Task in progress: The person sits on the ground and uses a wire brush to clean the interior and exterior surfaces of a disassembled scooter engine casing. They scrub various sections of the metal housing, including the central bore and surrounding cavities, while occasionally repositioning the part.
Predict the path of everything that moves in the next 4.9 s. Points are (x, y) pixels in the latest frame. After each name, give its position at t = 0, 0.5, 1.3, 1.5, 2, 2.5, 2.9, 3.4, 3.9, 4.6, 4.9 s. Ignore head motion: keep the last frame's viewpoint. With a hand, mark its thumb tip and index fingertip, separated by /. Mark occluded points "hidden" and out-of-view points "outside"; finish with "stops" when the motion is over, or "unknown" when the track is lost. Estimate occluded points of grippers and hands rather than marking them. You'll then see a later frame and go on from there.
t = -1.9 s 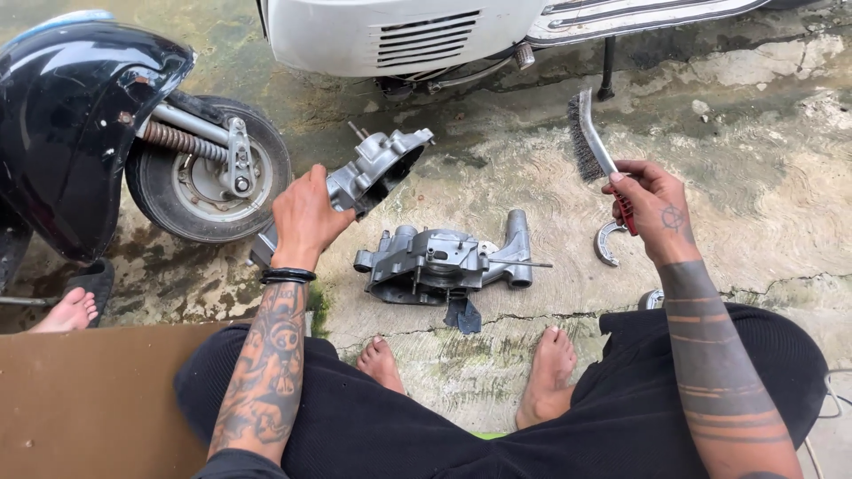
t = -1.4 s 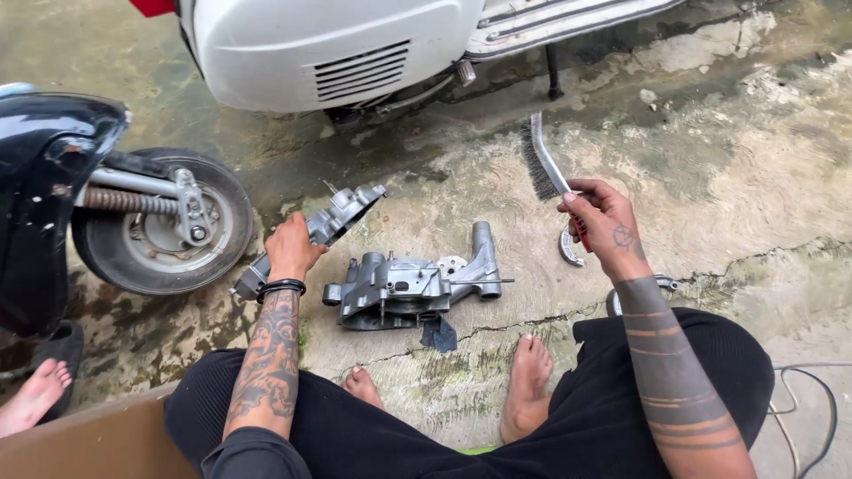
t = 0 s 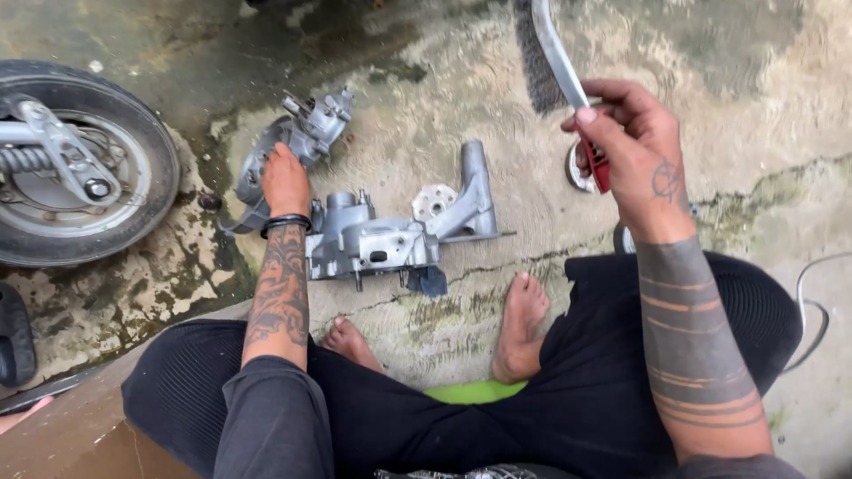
wire brush with red handle: (570, 82) (579, 96) (574, 83) (571, 75) (578, 73) (607, 116) (619, 137) (611, 155) (496, 214) (484, 152) (483, 159)
large engine casing half with tube arm: (389, 242) (389, 242) (389, 242) (389, 242) (389, 242) (407, 239) (420, 252) (415, 245) (399, 224) (384, 215) (384, 218)
left hand: (287, 158)/(283, 155) (316, 162)/(305, 147) (305, 157)/(305, 154) (303, 168)/(303, 163) (317, 154)/(309, 151) (381, 188)/(373, 206) (403, 203)/(380, 223) (410, 203)/(382, 225) (393, 178)/(367, 203) (381, 169)/(364, 203) (381, 168)/(364, 203)
right hand: (587, 115)/(581, 84) (592, 122)/(588, 87) (586, 116)/(585, 86) (586, 118)/(586, 89) (588, 121)/(589, 87) (616, 162)/(618, 124) (628, 173)/(635, 142) (625, 174)/(634, 154) (498, 238)/(504, 213) (480, 183)/(488, 148) (481, 188)/(493, 155)

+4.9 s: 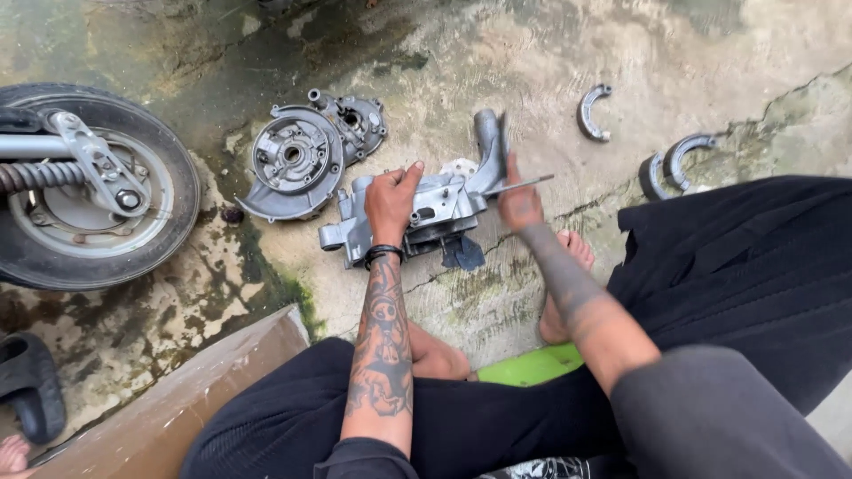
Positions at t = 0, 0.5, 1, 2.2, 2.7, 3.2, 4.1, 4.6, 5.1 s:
wire brush with red handle: (503, 153) (513, 136) (506, 173) (506, 161) (489, 212) (484, 230) (547, 220) (521, 222) (520, 220)
large engine casing half with tube arm: (430, 206) (441, 208) (448, 207) (448, 216) (452, 211) (452, 212) (449, 211) (453, 207) (453, 203)
right hand: (506, 180)/(512, 149) (509, 168)/(516, 136) (505, 207)/(510, 176) (508, 191)/(512, 160) (489, 235)/(484, 211) (494, 262)/(489, 231) (569, 230)/(564, 221) (541, 234)/(535, 222) (543, 228)/(537, 220)

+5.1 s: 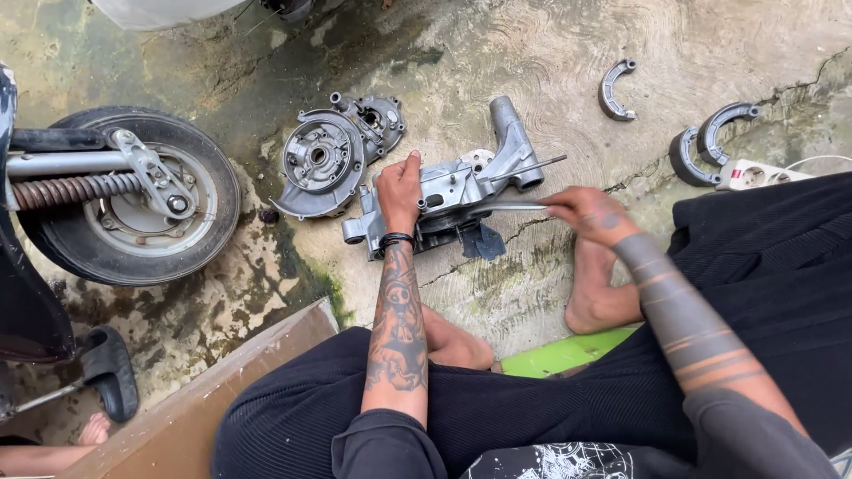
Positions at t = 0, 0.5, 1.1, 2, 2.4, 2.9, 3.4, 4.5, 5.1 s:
wire brush with red handle: (526, 206) (530, 209) (557, 203) (536, 205) (522, 205) (537, 189) (544, 182) (536, 190) (522, 195)
right hand: (549, 212)/(545, 206) (552, 213)/(546, 211) (588, 207)/(582, 204) (564, 209)/(557, 205) (549, 208)/(540, 201) (555, 193)/(546, 186) (565, 187)/(562, 182) (556, 191)/(555, 190) (541, 195)/(541, 191)

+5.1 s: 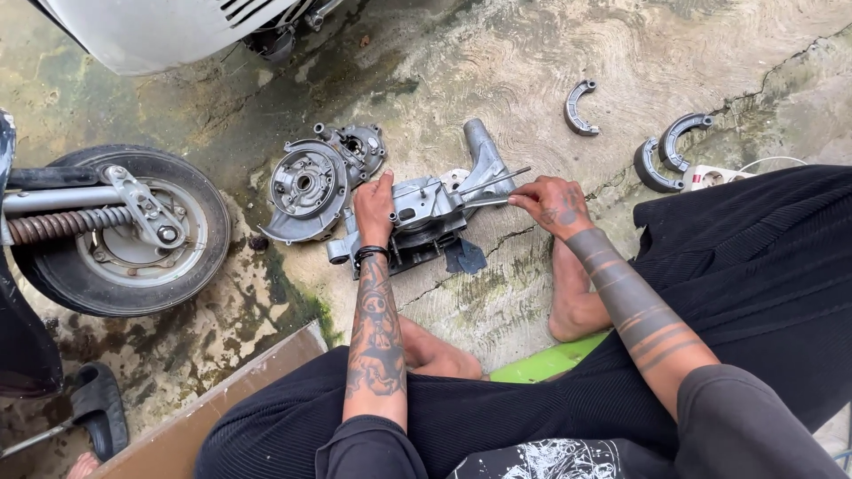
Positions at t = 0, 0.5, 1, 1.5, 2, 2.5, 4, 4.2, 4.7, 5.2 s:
wire brush with red handle: (495, 201) (505, 194) (506, 195) (501, 199) (530, 187) (534, 188) (526, 162) (479, 177) stops
left hand: (388, 175)/(387, 206) (386, 173)/(385, 205) (386, 171)/(383, 203) (389, 173)/(389, 202) (394, 173)/(392, 199) (437, 226)/(412, 172) (411, 198)/(388, 172) stops
right hand: (512, 200)/(513, 196) (523, 194)/(525, 191) (526, 197)/(527, 194) (518, 197)/(521, 194) (543, 189)/(548, 188) (556, 190)/(555, 191) (544, 163)/(547, 159) (495, 175)/(498, 169) (503, 168)/(507, 164) (501, 169)/(504, 165)

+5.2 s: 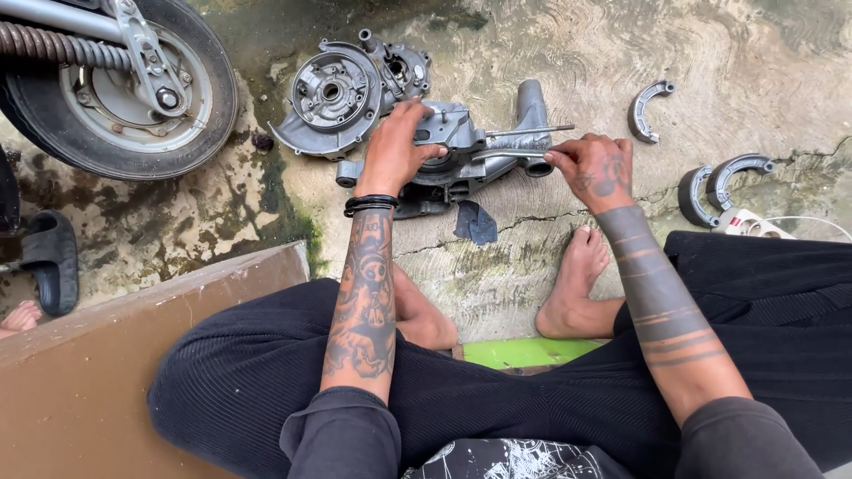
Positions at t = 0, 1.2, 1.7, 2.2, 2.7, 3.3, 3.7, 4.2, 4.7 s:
wire brush with red handle: (527, 154) (518, 154) (554, 170) (508, 168) (455, 179) (473, 172) (468, 175) (472, 196) (549, 212)
large engine casing half with tube arm: (451, 150) (444, 149) (443, 150) (440, 148) (442, 152) (449, 153) (449, 154) (455, 159) (458, 181)
left hand: (443, 154)/(431, 116) (441, 148)/(428, 110) (443, 150)/(431, 111) (445, 149)/(435, 109) (446, 151)/(439, 111) (443, 145)/(441, 107) (428, 140)/(445, 108) (449, 153)/(458, 121) (450, 171)/(466, 149)
right hand: (548, 155)/(551, 153) (542, 154)/(552, 163) (577, 177)/(578, 182) (531, 176)/(532, 173) (483, 182)/(489, 185) (501, 180)/(506, 185) (504, 184)/(514, 186) (495, 200)/(500, 202) (572, 218)/(574, 217)

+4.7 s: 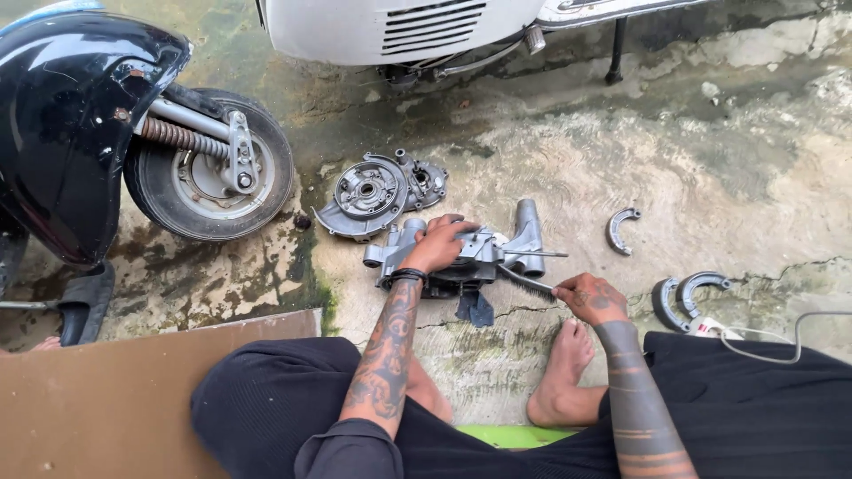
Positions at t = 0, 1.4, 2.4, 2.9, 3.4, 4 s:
wire brush with red handle: (539, 286) (589, 251) (580, 262) (558, 288) (548, 266) (537, 272)
large engine casing half with tube arm: (466, 251) (475, 250) (468, 251) (467, 244) (457, 242) (449, 244)
left hand: (461, 242)/(475, 227) (459, 233)/(472, 216) (448, 233)/(463, 216) (450, 226)/(464, 208) (441, 226)/(452, 208) (453, 223)/(458, 208)
right hand: (558, 292)/(560, 294) (596, 277)/(595, 263) (592, 287)/(590, 280) (547, 310)/(562, 314) (531, 286)/(534, 286) (534, 280)/(536, 289)

